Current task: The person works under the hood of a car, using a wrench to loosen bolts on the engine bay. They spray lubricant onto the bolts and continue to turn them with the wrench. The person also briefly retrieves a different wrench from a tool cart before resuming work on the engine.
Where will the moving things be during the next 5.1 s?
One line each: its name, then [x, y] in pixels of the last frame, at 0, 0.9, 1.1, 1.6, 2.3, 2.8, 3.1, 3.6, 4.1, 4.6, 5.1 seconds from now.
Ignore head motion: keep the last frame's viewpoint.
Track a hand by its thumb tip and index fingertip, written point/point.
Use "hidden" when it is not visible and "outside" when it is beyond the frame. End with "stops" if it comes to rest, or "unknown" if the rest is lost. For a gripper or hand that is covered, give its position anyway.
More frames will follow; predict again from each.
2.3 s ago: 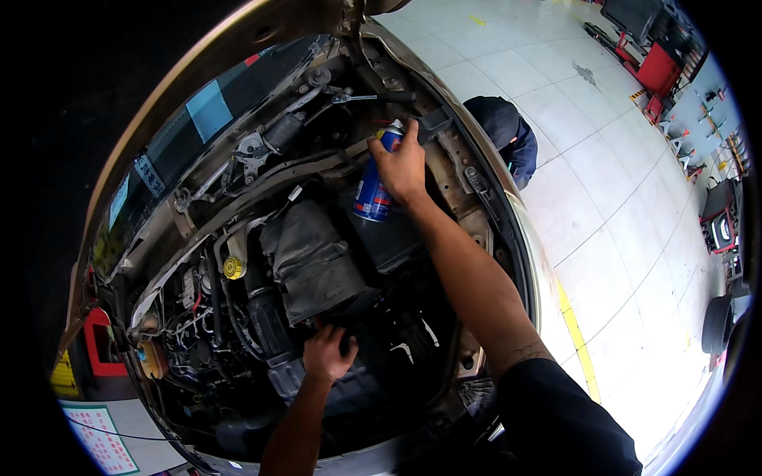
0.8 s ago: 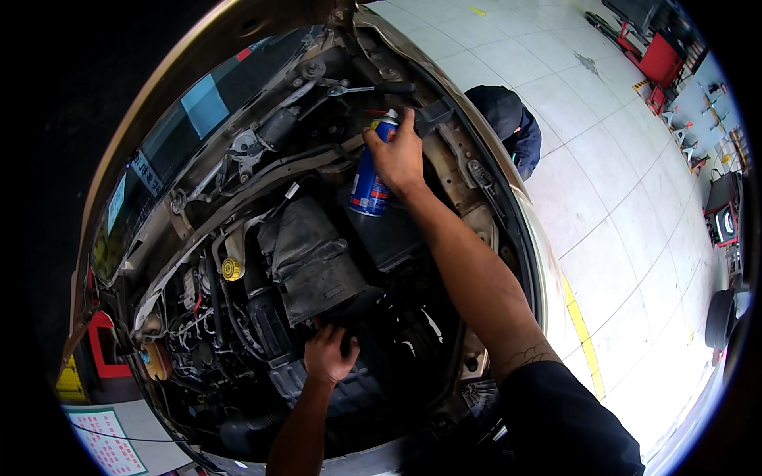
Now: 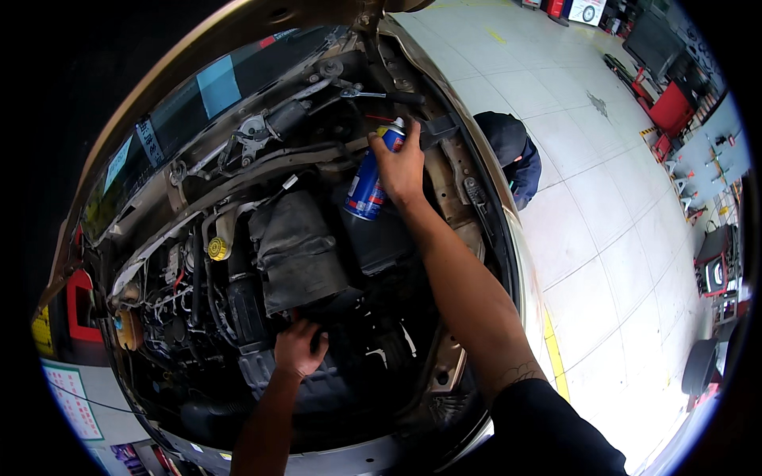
blue lubricant spray can with red straw: [371, 176] [369, 124] [383, 125] [388, 132] [378, 144] [380, 141] stops
left hand: [323, 337]/[318, 333] [376, 156]/[317, 141] [392, 158]/[350, 134] [402, 170]/[356, 150] [386, 169]/[342, 154] [390, 168]/[345, 151] [391, 169]/[348, 151] [394, 168]/[349, 150] [391, 164]/[348, 147] [388, 160]/[347, 146] [388, 158]/[346, 145]
right hand: [372, 135]/[404, 120] [382, 84]/[397, 83] [387, 87]/[407, 83] [393, 89]/[402, 77] [387, 104]/[405, 103] stops

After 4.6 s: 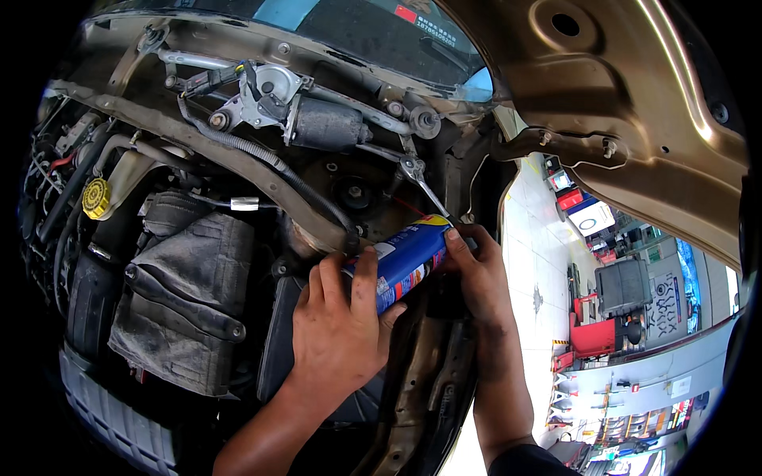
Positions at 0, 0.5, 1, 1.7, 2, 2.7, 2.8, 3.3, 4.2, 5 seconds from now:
blue lubricant spray can with red straw: [402, 261] [402, 260] [402, 259] [401, 259] [402, 260] [402, 259] [402, 259] [403, 258] [563, 356] [446, 249]
left hand: [395, 306]/[368, 249] [398, 306]/[368, 249] [396, 304]/[369, 247] [395, 305]/[370, 248] [394, 306]/[372, 246] [396, 305]/[370, 248] [396, 305]/[370, 247] [393, 307]/[371, 248] [387, 354]/[384, 340] [375, 338]/[382, 308]
right hand: [451, 230]/[448, 233] [449, 232]/[450, 233] [451, 228]/[447, 233] [450, 230]/[448, 231] [451, 229]/[447, 233] [451, 229]/[447, 233] [451, 229]/[447, 233] [452, 228]/[447, 232] [561, 323]/[627, 243] [444, 260]/[428, 211]

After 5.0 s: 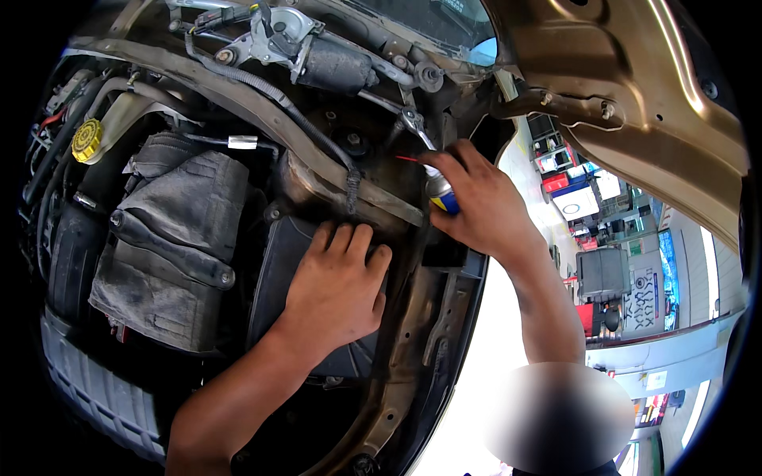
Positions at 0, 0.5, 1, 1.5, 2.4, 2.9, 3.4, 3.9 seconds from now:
blue lubricant spray can with red straw: [444, 198] [438, 193] [439, 196] [538, 241] [495, 239] [494, 239] [520, 360] [404, 472]
left hand: [369, 288]/[378, 255] [368, 288]/[375, 255] [369, 286]/[374, 254] [367, 284]/[373, 253] [363, 285]/[371, 255] [362, 283]/[371, 253] [363, 270]/[365, 255] outside/[351, 444]
right hand: [441, 210]/[429, 158] [434, 206]/[425, 151] [435, 206]/[426, 151] [515, 205]/[536, 132] [477, 209]/[498, 161] [475, 210]/[495, 162] [505, 341]/[550, 285] [422, 475]/[440, 418]

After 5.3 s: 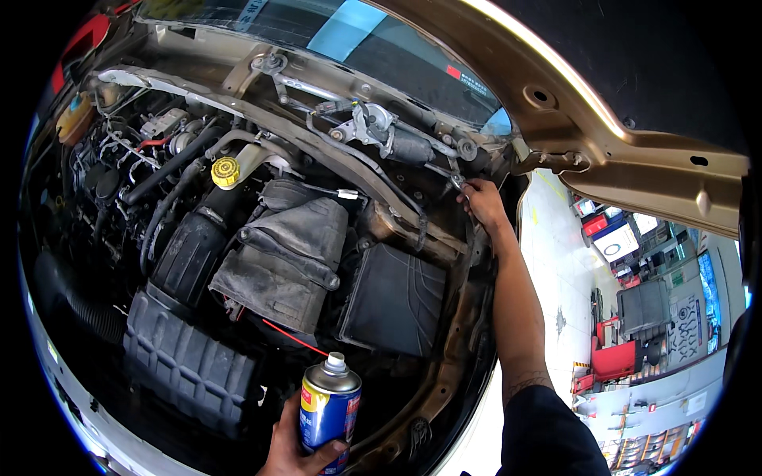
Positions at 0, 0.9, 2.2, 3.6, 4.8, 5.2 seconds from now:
blue lubricant spray can with red straw: [329, 419] [342, 421] [310, 268] [345, 251] [356, 259] [356, 260]
ratchet wrench with black handle: [467, 195] [461, 190] [476, 208] stops
left hand: [321, 445]/[278, 393] [338, 447]/[294, 389] [313, 285]/[307, 245] [351, 255]/[350, 241] [362, 266]/[353, 249] [363, 266]/[354, 249]
right hand: [464, 185]/[458, 187] [457, 185]/[461, 184] [477, 213]/[484, 222] [474, 214]/[494, 240] [469, 207]/[484, 242] [468, 209]/[485, 241]

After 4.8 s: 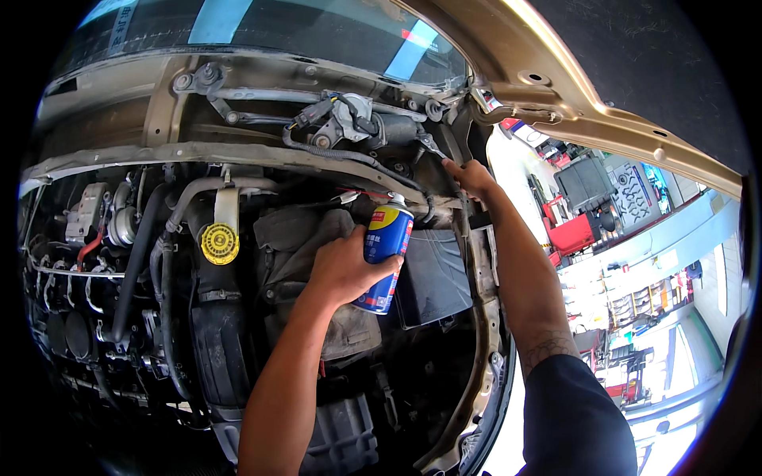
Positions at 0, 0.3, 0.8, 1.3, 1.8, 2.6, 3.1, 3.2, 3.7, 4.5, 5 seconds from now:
right hand: [441, 160]/[460, 186] [439, 161]/[457, 183] [443, 159]/[468, 173] [442, 162]/[466, 176] [449, 161]/[465, 175] [444, 165]/[462, 177] [452, 159]/[465, 182] [451, 160]/[469, 183] [455, 165]/[475, 177] [448, 169]/[465, 192] [452, 166]/[474, 178]

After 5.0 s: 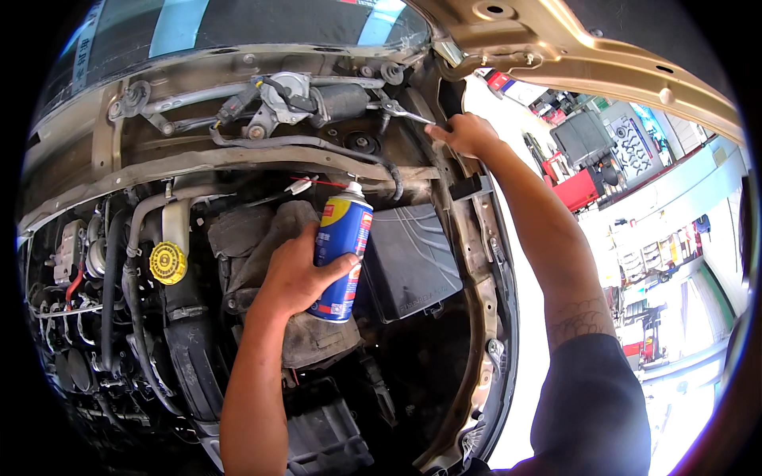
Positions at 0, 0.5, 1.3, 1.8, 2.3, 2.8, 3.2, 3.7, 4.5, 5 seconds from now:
ratchet wrench with black handle: [425, 121] [423, 125] [432, 126] [433, 124] [424, 127] [415, 137] [427, 130] [425, 127] [432, 127] [415, 132]
right hand: [426, 133]/[454, 142] [422, 132]/[447, 155] [427, 135]/[457, 144] [433, 135]/[456, 136] [429, 142]/[450, 149] [422, 157]/[447, 160] [435, 145]/[454, 136] [426, 131]/[448, 148] [429, 135]/[451, 138] [418, 148]/[439, 157]

